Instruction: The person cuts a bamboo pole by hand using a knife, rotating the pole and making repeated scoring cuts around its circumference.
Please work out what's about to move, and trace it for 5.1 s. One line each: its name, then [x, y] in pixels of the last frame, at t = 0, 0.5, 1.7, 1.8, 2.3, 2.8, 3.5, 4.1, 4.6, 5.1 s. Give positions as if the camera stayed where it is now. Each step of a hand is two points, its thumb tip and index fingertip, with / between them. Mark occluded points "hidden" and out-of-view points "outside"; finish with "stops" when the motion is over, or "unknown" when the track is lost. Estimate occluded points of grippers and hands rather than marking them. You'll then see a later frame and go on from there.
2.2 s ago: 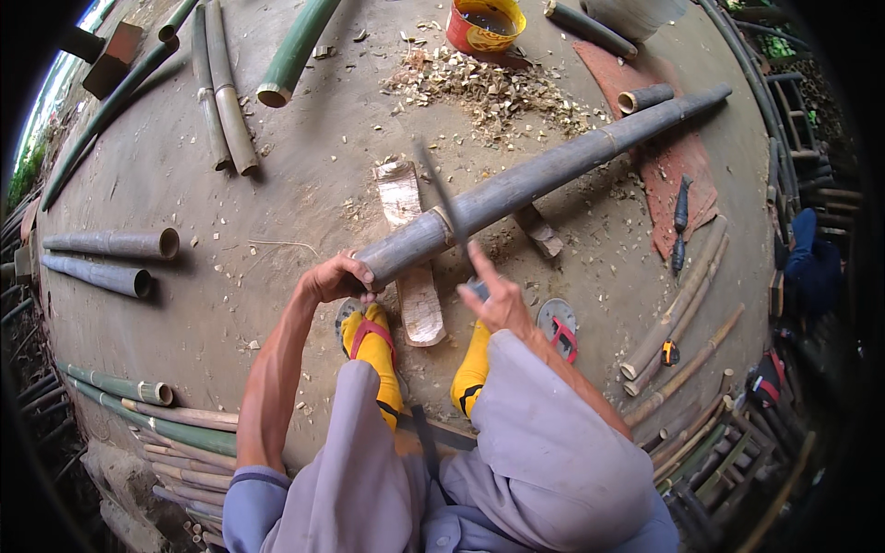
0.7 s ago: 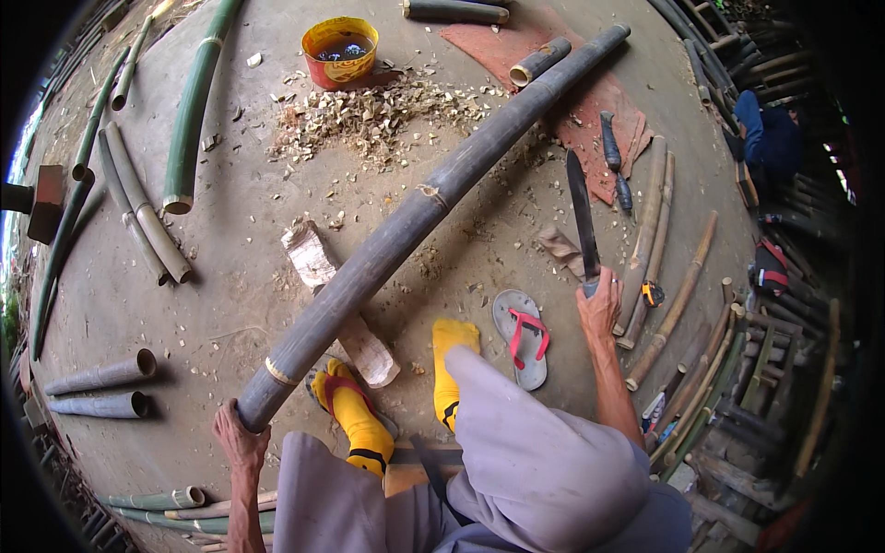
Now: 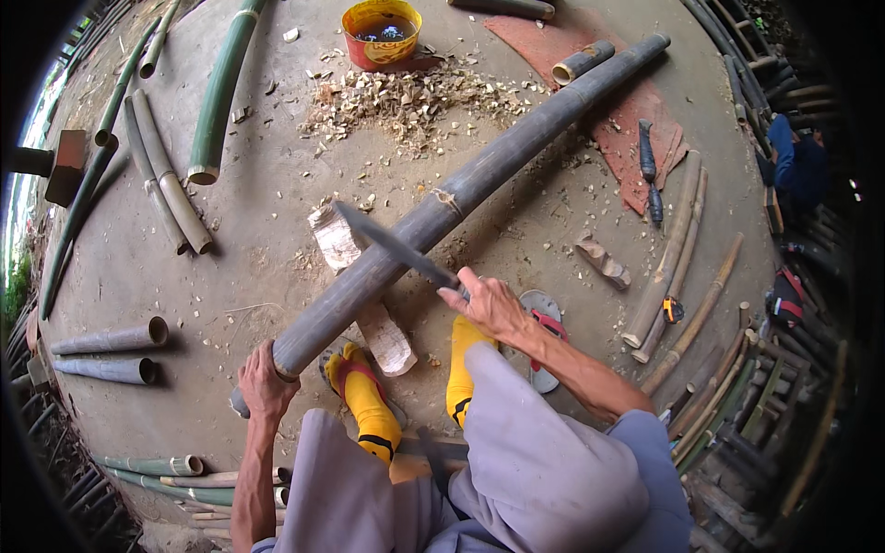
long dark gray bamboo pole: [442, 207] [447, 202] [447, 196] [442, 200] [440, 205] [441, 202] [447, 194] [444, 192] [436, 195] [429, 195]
long-bladed knife: [401, 250] [477, 167] [495, 151] [436, 197] [438, 181] [396, 263] [498, 147] [455, 156] [388, 241] [456, 153]
left hand: [290, 375]/[271, 340] [293, 375]/[278, 341] [293, 373]/[278, 340] [293, 382]/[279, 346] [297, 378]/[281, 340] [296, 382]/[281, 345] [300, 372]/[280, 338] [303, 382]/[288, 346] [299, 383]/[284, 347] [300, 392]/[288, 358]
right hand: [444, 293]/[467, 284] [480, 226]/[494, 238] [497, 196]/[507, 214] [467, 238]/[485, 246] [464, 231]/[487, 237] [445, 291]/[469, 281] [499, 191]/[505, 211] [472, 209]/[491, 219] [437, 274]/[460, 261] [473, 204]/[483, 222]

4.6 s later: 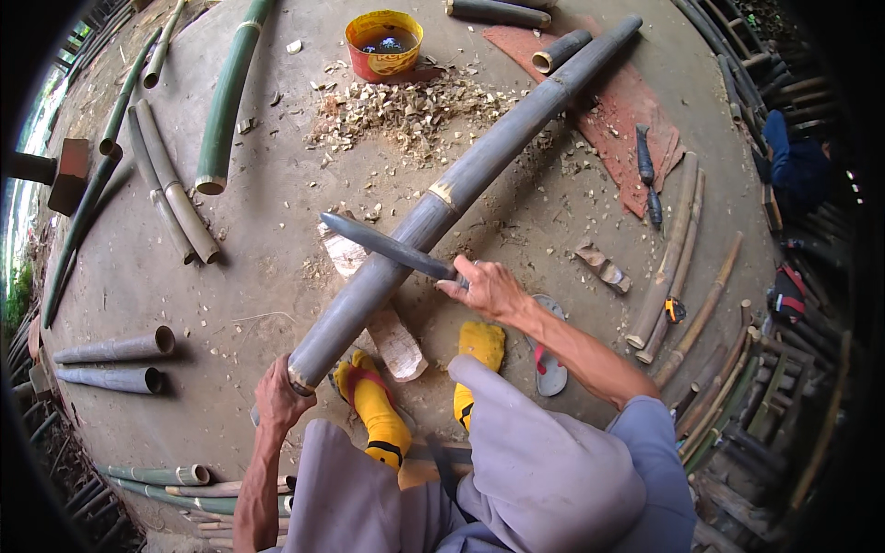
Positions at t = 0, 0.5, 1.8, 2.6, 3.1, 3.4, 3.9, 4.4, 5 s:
long dark gray bamboo pole: [440, 205] [433, 205] [431, 201] [432, 203] [443, 196] [446, 194] [434, 205] [408, 228] [391, 277]
long-bladed knife: [394, 250] [459, 163] [394, 238] [425, 192] [451, 163] [515, 150] [409, 228] [481, 173] [476, 197]
left hand: [308, 392]/[293, 357] [309, 400]/[296, 367] [318, 403]/[298, 368] [318, 403]/[304, 370] [319, 399]/[306, 364] [322, 399]/[307, 363] [322, 402]/[301, 366] [291, 436]/[270, 391] [334, 388]/[307, 343]
right hand: [443, 282]/[465, 269] [477, 212]/[487, 230] [439, 273]/[461, 261] [446, 241]/[464, 250] [469, 215]/[490, 223] [509, 187]/[514, 207] [450, 264]/[472, 262] [495, 226]/[507, 242] [487, 253]/[492, 268]

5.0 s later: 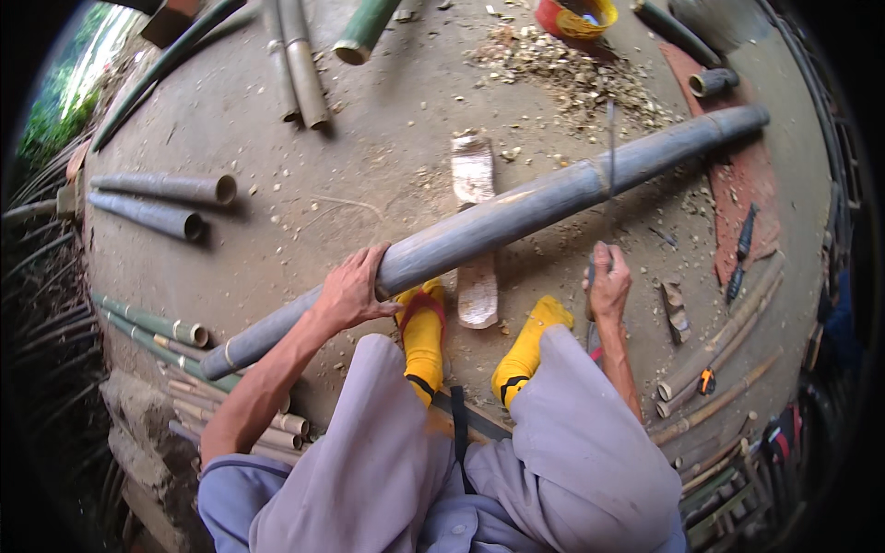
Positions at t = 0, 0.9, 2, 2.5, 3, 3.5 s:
long dark gray bamboo pole: [498, 221] [529, 197] [521, 202] [459, 232] [458, 237] [516, 203]
long-bladed knife: [610, 187] [599, 168] [504, 215] [567, 165] [548, 185] [493, 209]
left hand: [392, 304]/[384, 249] [355, 306]/[353, 258] [362, 311]/[365, 263] [410, 269]/[403, 223] [417, 291]/[416, 248] [404, 290]/[414, 251]
right hand: [600, 242]/[594, 257] [583, 217]/[580, 234] [529, 270]/[549, 267] [556, 233]/[567, 244] [566, 234]/[580, 242] [520, 262]/[541, 259]

